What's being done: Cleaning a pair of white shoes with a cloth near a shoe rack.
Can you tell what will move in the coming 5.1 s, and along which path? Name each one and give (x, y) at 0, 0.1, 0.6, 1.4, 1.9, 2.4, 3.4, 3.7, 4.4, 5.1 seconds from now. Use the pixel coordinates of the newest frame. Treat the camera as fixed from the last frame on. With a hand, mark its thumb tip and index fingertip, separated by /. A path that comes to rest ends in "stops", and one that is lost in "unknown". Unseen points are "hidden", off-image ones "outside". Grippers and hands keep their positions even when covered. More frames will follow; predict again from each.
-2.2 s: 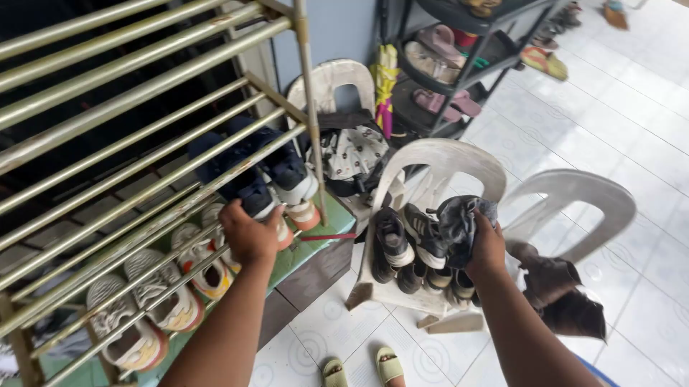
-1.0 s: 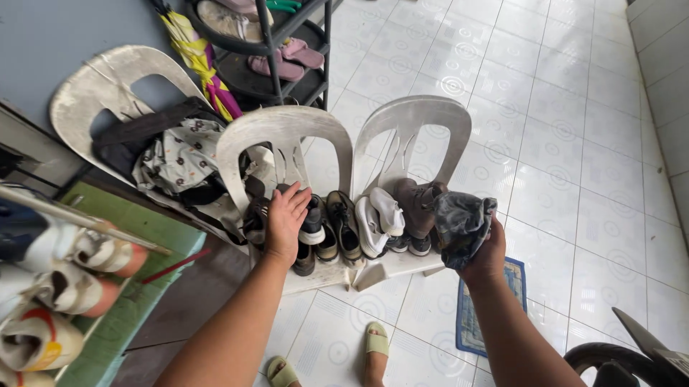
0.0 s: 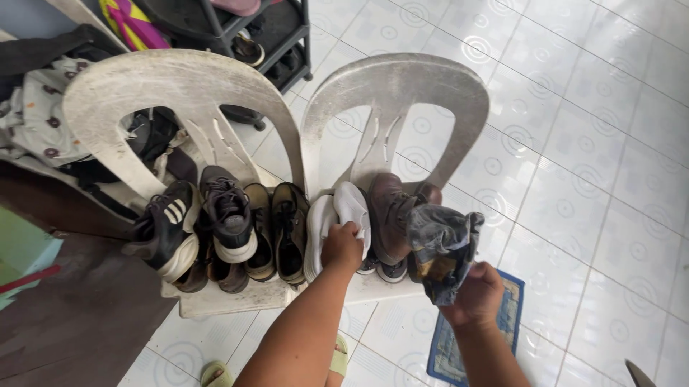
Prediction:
grey cleaning cloth: (442, 247) (446, 245) (443, 219) (66, 330) outside outside outside outside outside outside
white slip-on shoe: (352, 215) (354, 215) (281, 218) outside outside outside outside outside outside outside
left hand: (363, 243)/(355, 229) (359, 232)/(353, 224) (232, 229)/(231, 226) outside outside outside outside outside outside outside
right hand: (472, 262)/(445, 241) (472, 254)/(457, 252) (462, 235)/(440, 227) (40, 336)/(70, 291) outside outside outside outside outside outside

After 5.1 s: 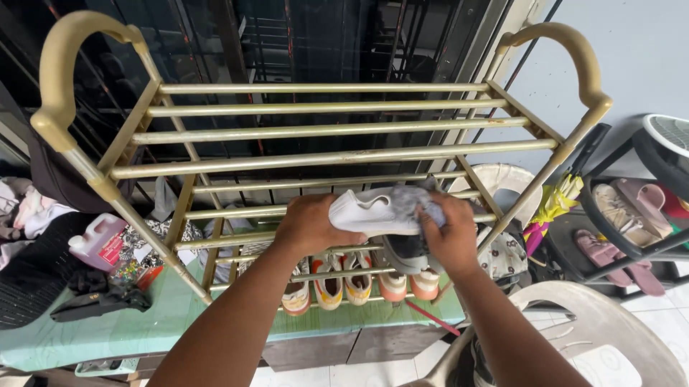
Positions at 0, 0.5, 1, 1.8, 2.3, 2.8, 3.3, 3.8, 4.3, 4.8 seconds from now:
grey cleaning cloth: (415, 204) (349, 222) (418, 218) (486, 191) (417, 205) (381, 232) (385, 214) (425, 196) (385, 218) (419, 192)
white slip-on shoe: (377, 212) (387, 204) (374, 209) (384, 205) (371, 206) (381, 204) (375, 200) (370, 196) (368, 190) (367, 196)
left hand: (364, 242)/(342, 206) (340, 236)/(338, 205) (357, 242)/(346, 210) (353, 230)/(337, 190) (357, 236)/(340, 200) (352, 238)/(337, 204) (356, 235)/(344, 211) (352, 214)/(337, 202) (340, 209)/(334, 199) (347, 208)/(334, 201)
right hand: (423, 213)/(432, 199) (361, 251)/(357, 225) (421, 239)/(431, 213) (494, 195)/(499, 187) (418, 220)/(429, 199) (391, 255)/(384, 224) (385, 240)/(390, 209) (428, 202)/(437, 184) (390, 222)/(401, 203) (432, 190)/(436, 183)

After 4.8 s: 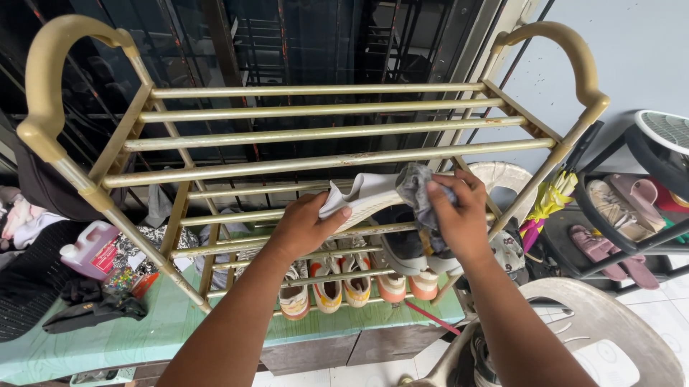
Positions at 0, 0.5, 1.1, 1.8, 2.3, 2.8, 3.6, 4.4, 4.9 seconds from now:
grey cleaning cloth: (421, 191) (411, 184) (424, 187) (362, 223) (402, 215) (403, 242) (392, 227) (394, 197) (408, 242)
white slip-on shoe: (368, 197) (364, 196) (369, 198) (371, 191) (375, 203) (381, 205) (370, 198) stops
left hand: (349, 209)/(334, 202) (350, 211)/(332, 203) (349, 212)/(333, 201) (349, 217)/(336, 202) (363, 259)/(361, 211) (370, 273)/(362, 214) (368, 263)/(357, 211) (368, 264)/(357, 212) (366, 259)/(357, 212)
right hand: (434, 189)/(437, 182) (425, 203)/(421, 180) (416, 212)/(430, 181) (352, 248)/(361, 223) (392, 239)/(411, 211) (398, 259)/(406, 238) (388, 246)/(400, 229) (389, 216)/(397, 195) (404, 258)/(418, 243)

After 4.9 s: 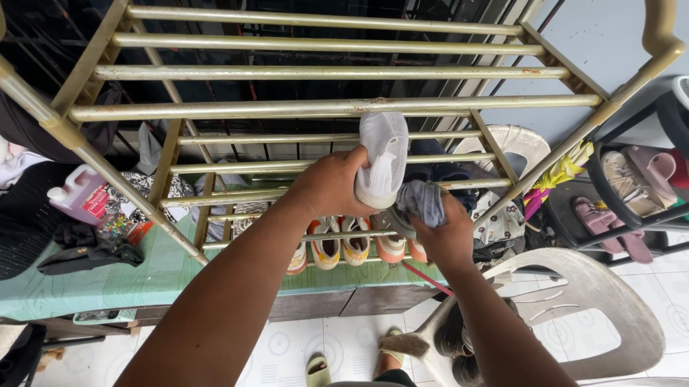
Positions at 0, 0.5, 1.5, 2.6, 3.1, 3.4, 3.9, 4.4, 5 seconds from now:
grey cleaning cloth: (419, 202) (407, 210) (409, 192) (456, 195) (440, 166) (350, 192) (421, 165) (407, 170) (464, 161)
white slip-on shoe: (381, 158) (381, 156) (379, 156) (385, 148) (381, 171) (397, 164) (378, 167) (380, 168) (389, 179)
left hand: (374, 218)/(367, 166) (371, 216)/(365, 165) (376, 217)/(365, 165) (353, 95)/(355, 105) (363, 204)/(335, 152) (342, 203)/(342, 154) (361, 214)/(343, 154) (361, 215)/(349, 145) (359, 217)/(356, 168)
right hand: (414, 219)/(430, 204) (397, 226)/(411, 212) (402, 204)/(409, 190) (446, 205)/(463, 194) (436, 181)/(454, 154) (355, 212)/(355, 180) (414, 177)/(432, 151) (407, 190)/(418, 162) (457, 169)/(483, 155)

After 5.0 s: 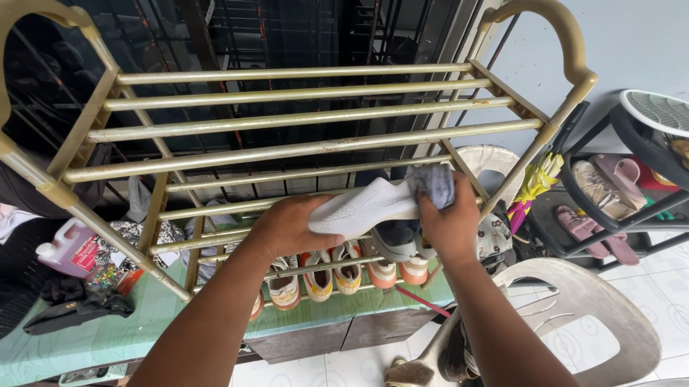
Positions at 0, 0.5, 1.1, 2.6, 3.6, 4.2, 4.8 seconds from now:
grey cleaning cloth: (433, 185) (387, 208) (452, 204) (408, 209) (460, 199) (452, 217) (444, 227)
left hand: (340, 246)/(335, 200) (341, 246)/(332, 191) (344, 233)/(330, 200) (337, 229)/(325, 210) (334, 245)/(328, 207) (343, 246)/(332, 188) (344, 245)/(333, 191)
right hand: (427, 193)/(449, 178) (380, 229)/(391, 196) (441, 215)/(469, 197) (401, 223)/(419, 205) (449, 202)/(467, 188) (435, 218)/(451, 210) (433, 239)/(448, 224)

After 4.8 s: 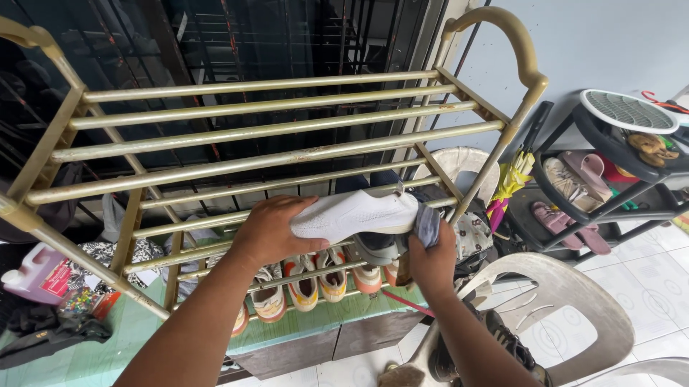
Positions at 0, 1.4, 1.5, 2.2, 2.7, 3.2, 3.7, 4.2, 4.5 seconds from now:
grey cleaning cloth: (425, 227) (392, 207) (375, 216) (372, 201) (374, 203) (370, 242) (387, 241) (384, 250) (363, 269)
white slip-on shoe: (354, 215) (345, 212) (344, 213) (357, 202) (356, 204) (358, 197) stops
left hand: (327, 249)/(315, 197) (326, 252)/(313, 194) (324, 253)/(313, 193) (349, 252)/(349, 190) (345, 240)/(346, 199) (344, 236)/(348, 194) stops
right hand: (415, 239)/(428, 223) (392, 225)/(394, 199) (372, 235)/(376, 207) (369, 224)/(373, 200) (366, 208)/(371, 190) (363, 258)/(373, 237) (383, 251)/(393, 234) (383, 254)/(389, 240) (367, 281)/(371, 258)

